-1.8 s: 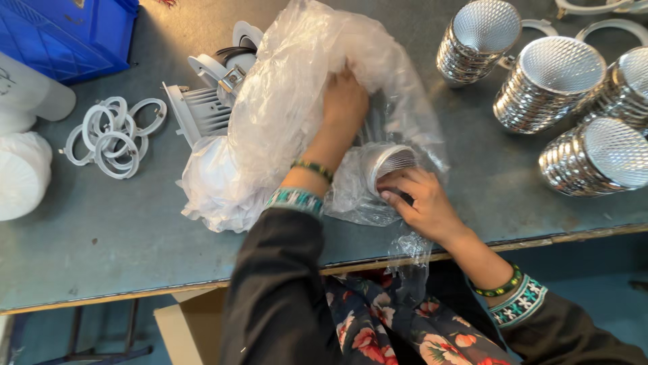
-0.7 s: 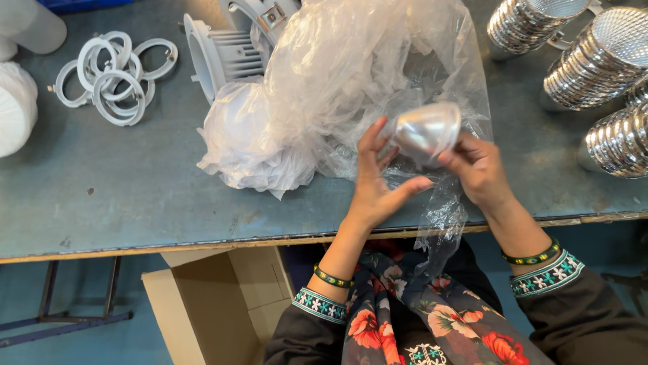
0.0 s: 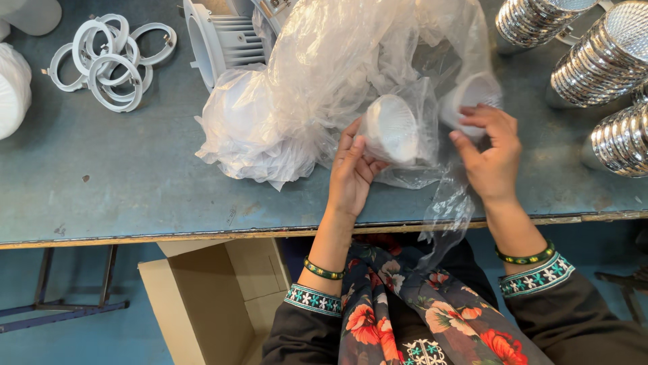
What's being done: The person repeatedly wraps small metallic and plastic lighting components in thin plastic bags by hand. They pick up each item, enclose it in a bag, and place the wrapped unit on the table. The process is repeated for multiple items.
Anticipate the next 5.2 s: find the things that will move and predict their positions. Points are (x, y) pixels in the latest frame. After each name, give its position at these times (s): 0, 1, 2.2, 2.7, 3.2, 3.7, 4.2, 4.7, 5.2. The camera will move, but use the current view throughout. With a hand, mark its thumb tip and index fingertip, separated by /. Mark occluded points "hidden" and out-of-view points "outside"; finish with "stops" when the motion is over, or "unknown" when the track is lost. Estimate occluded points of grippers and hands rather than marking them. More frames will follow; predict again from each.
silver reflector cup: (390, 130) (398, 155) (409, 170) (414, 159) (422, 144) outside outside stops
silver reflector cup: (471, 103) (455, 113) (455, 113) (455, 113) (455, 113) (455, 113) (455, 113) (452, 112) (393, 154)
small clear plastic bag: (397, 132) (402, 156) (427, 176) (433, 159) (426, 143) (436, 130) (400, 123) (395, 169) (396, 202)
small clear plastic bag: (468, 105) (451, 113) (451, 113) (451, 113) (451, 113) (451, 113) (451, 113) (445, 111) (389, 154)
left hand: (360, 140)/(369, 119) (416, 180)/(396, 131) (420, 193)/(410, 144) (424, 192)/(404, 132) (406, 171)/(396, 145) (376, 153)/(371, 148) (350, 147)/(344, 138) (355, 164)/(343, 162) (402, 185)/(382, 126)
right hand: (457, 134)/(470, 123) (394, 170)/(398, 158) (440, 196)/(432, 175) (450, 160)/(444, 148) (437, 160)/(432, 155) outside outside (428, 131)/(441, 118) (398, 199)/(399, 173)

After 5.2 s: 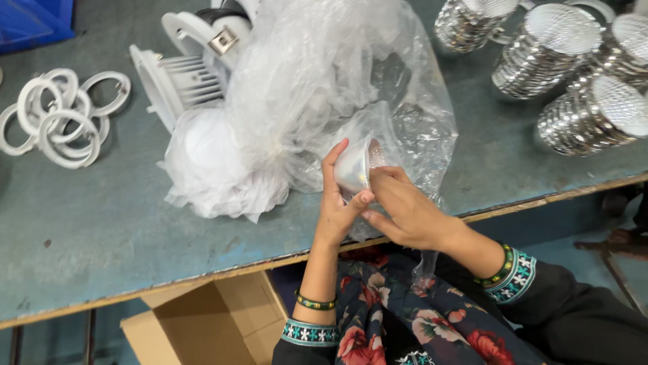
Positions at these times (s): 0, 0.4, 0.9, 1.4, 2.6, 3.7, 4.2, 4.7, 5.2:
silver reflector cup: (359, 166) (364, 172) (353, 166) (344, 162) (364, 161) (389, 156) outside (635, 98) (635, 98)
small clear plastic bag: (356, 166) (367, 171) (380, 163) (376, 158) (383, 155) (401, 161) (376, 150) (375, 150) (366, 194)
left hand: (372, 197)/(346, 140) (387, 203)/(355, 150) (360, 195)/(338, 145) (360, 189)/(325, 144) (387, 194)/(344, 146) (353, 168)/(351, 160) (324, 169)/(322, 165) (322, 168)/(319, 165) (355, 195)/(346, 190)
right hand: (372, 209)/(369, 184) (374, 217)/(356, 187) (437, 210)/(421, 162) (446, 189)/(440, 162) (404, 168)/(395, 133) (419, 168)/(406, 161) outside (625, 122)/(631, 113) (371, 264)/(374, 178)

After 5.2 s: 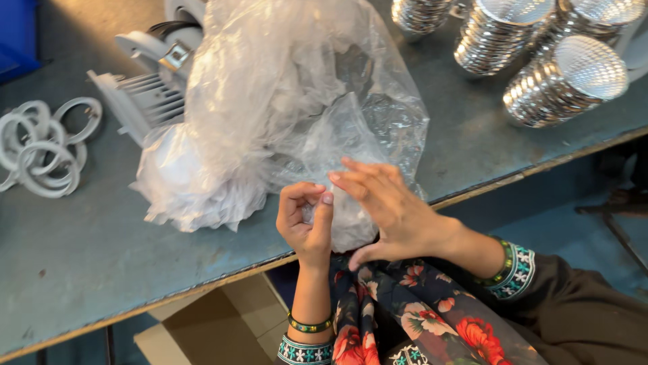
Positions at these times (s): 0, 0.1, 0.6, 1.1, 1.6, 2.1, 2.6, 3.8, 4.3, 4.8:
small clear plastic bag: (349, 228) (343, 234) (356, 195) (330, 178) hidden hidden hidden hidden hidden hidden
small clear plastic bag: (339, 193) (338, 220) (357, 191) (330, 174) hidden hidden hidden hidden hidden hidden
small clear plastic bag: (339, 130) (339, 130) (339, 130) (339, 130) (339, 130) (339, 130) (339, 130) (339, 130) (339, 130) (344, 105)
large clear plastic bag of wrappers: (304, 91) (304, 91) (304, 91) (304, 91) (298, 80) (299, 79) (313, 79) (312, 77) (311, 82) (303, 81)
left hand: (328, 195)/(318, 192) (316, 200)/(303, 199) (386, 234)/(366, 212) (329, 200)/(325, 187) (320, 78)/(315, 57) (327, 61)/(325, 50) (432, 268)/(456, 225) outside outside/(459, 355) (376, 153)/(375, 124)
right hand: (348, 263)/(338, 178) (338, 262)/(327, 192) (371, 192)/(345, 190) (383, 189)/(378, 172) (377, 195)/(373, 171) (373, 192)/(373, 156) (382, 187)/(382, 156) stops

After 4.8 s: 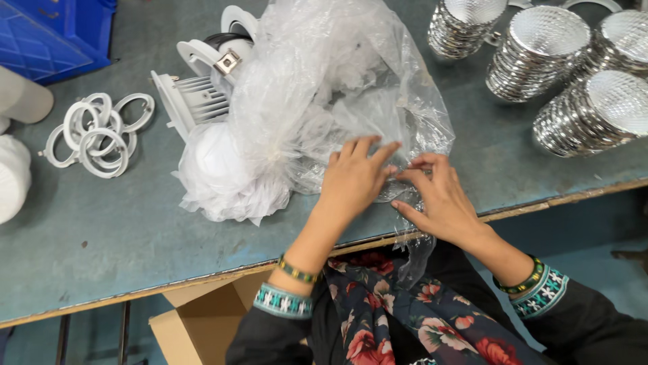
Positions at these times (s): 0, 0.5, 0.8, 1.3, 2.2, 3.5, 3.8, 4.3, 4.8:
large clear plastic bag of wrappers: (334, 96) (339, 93) (340, 92) (327, 110) (314, 123) (320, 114) (330, 110) stops
stack of tissue-wrapped lenses: (218, 157) (218, 157) (218, 157) (219, 155) (221, 150) (276, 147) (365, 176) (362, 175) (351, 181)
left hand: (395, 170)/(397, 142) (374, 90)/(354, 63) (365, 88)/(358, 75) (254, 144)/(234, 126) (261, 165)/(186, 120) (271, 162)/(275, 146) (333, 149)/(329, 137) (362, 172)/(347, 156) (358, 153)/(356, 146)
right hand: (395, 207)/(400, 175) (397, 209)/(400, 183) (401, 201)/(402, 185) (402, 196)/(401, 187) (394, 203)/(392, 193) (401, 192)/(399, 180) (413, 157)/(418, 127) (408, 163)/(413, 141) (410, 162)/(409, 154)

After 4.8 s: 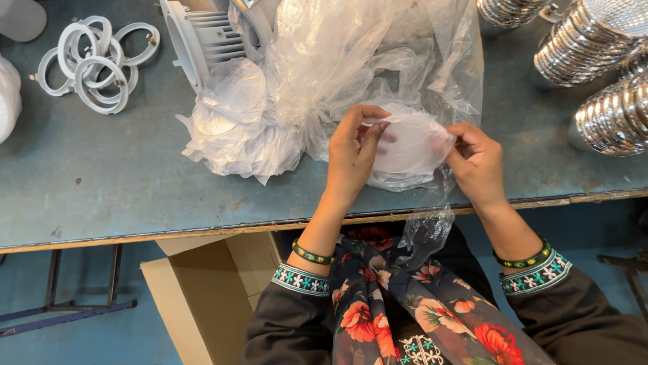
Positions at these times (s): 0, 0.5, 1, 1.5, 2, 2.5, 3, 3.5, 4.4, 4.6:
clear round lens: (411, 143) (458, 113) (468, 116) (424, 102) (466, 100) (469, 133) hidden hidden hidden hidden
white tissue wrapper: (407, 143) (353, 135) (346, 155) (362, 167) (365, 166) (358, 169) (358, 171) stops
left hand: (387, 123)/(386, 116) (319, 113)/(320, 105) (401, 167)/(372, 131) (390, 160)/(368, 146) (387, 160)/(365, 147) (380, 158)/(365, 150) (381, 166)/(370, 152) (381, 166)/(372, 151) (377, 161)/(373, 155) (373, 158)/(370, 153)
right hand: (438, 142)/(438, 133) (482, 126)/(479, 122) (493, 123)/(500, 112) (448, 103)/(447, 88) (498, 110)/(499, 100) (506, 134)/(512, 120) (407, 147)/(403, 138) (405, 151)/(404, 139) (431, 139)/(429, 126) (434, 144)/(436, 135)

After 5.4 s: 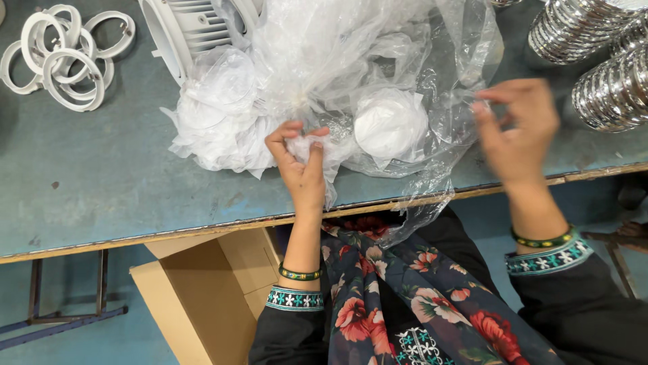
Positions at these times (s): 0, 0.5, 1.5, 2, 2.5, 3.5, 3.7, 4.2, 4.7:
clear round lens: hidden (394, 127) (382, 130) (402, 127) (462, 113) hidden hidden hidden hidden
clear round lens: hidden hidden hidden hidden hidden (395, 118) (390, 116) (372, 122) hidden
white tissue wrapper: (304, 150) (348, 156) hidden hidden hidden (343, 155) (350, 154) (319, 159) (340, 158)
white tissue wrapper: (326, 150) (350, 157) hidden hidden hidden hidden hidden hidden hidden
white tissue wrapper: (390, 124) (394, 127) (379, 132) (384, 143) (342, 152) (358, 185) (366, 187) (355, 182) (366, 180)
white tissue wrapper: hidden hidden hidden hidden (391, 123) (400, 120) (391, 118) (366, 124) (368, 137)
left hand: (319, 145)/(303, 139) (382, 165)/(350, 120) (357, 159)/(358, 135) (364, 151)/(359, 140) (310, 144)/(312, 145) (370, 158)/(344, 123) (378, 161)/(337, 116) (339, 148)/(316, 129) (355, 151)/(344, 132)
right hand: (470, 109)/(476, 97) (419, 112)/(418, 108) (412, 147)/(411, 140) (412, 149)/(410, 140) (489, 116)/(494, 110) (440, 84)/(436, 85) (431, 89)/(426, 90) (430, 115)/(433, 109) (378, 134)/(380, 120)

